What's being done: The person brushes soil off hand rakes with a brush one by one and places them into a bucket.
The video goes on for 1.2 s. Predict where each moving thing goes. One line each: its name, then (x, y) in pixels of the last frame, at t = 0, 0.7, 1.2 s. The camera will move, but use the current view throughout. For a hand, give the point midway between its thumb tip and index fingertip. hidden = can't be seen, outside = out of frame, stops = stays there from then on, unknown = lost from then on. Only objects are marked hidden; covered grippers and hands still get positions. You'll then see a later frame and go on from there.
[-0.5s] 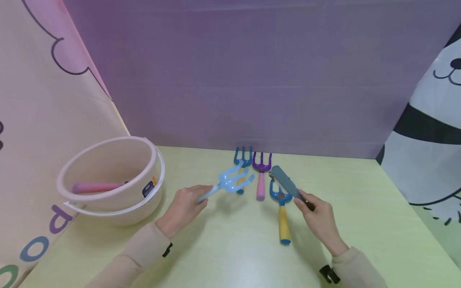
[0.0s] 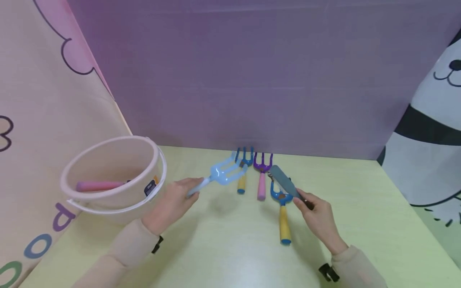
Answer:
light blue hand rake: (214, 178) (140, 139) hidden
left hand: (201, 186) (129, 150) unknown

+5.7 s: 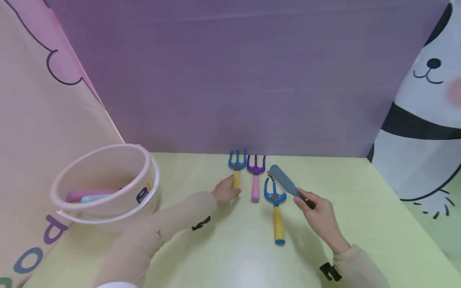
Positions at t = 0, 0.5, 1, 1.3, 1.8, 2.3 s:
blue rake with yellow handle: (236, 173) (237, 172) (235, 171) (232, 170) (227, 169) hidden
left hand: (238, 181) (239, 178) (235, 176) (231, 174) (225, 173) unknown

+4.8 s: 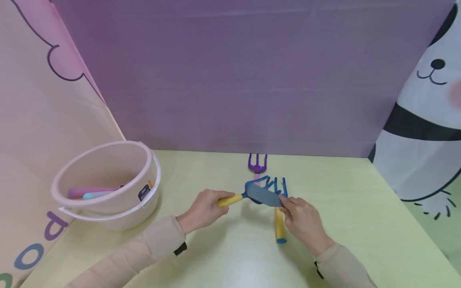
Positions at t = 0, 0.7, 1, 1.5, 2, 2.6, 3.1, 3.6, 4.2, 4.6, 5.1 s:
gray brush with black handle: (271, 198) (270, 196) (270, 196) (272, 194) (277, 189) (278, 189) (276, 189) (269, 186) (262, 179) stops
blue rake with yellow handle: (241, 197) (241, 196) (241, 195) (236, 195) (229, 187) (226, 184) (225, 187) (225, 186) (235, 181) stops
left hand: (233, 202) (233, 201) (232, 200) (228, 201) (223, 193) (222, 190) (220, 194) (221, 192) (229, 188) stops
right hand: (281, 202) (279, 203) (280, 202) (281, 201) (286, 197) (287, 196) (285, 197) (277, 194) (268, 188) stops

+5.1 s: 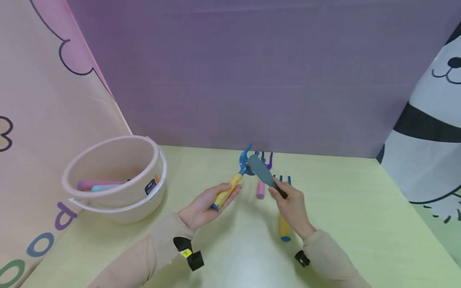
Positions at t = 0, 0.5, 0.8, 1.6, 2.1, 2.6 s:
gray brush with black handle: (266, 175) (268, 176) (271, 177) (288, 178) (291, 179) hidden
blue rake with yellow handle: (238, 177) (234, 178) (229, 177) (213, 168) (213, 173) hidden
left hand: (234, 184) (230, 185) (226, 185) (208, 174) (206, 178) unknown
right hand: (272, 183) (274, 185) (277, 186) (293, 187) (295, 187) unknown

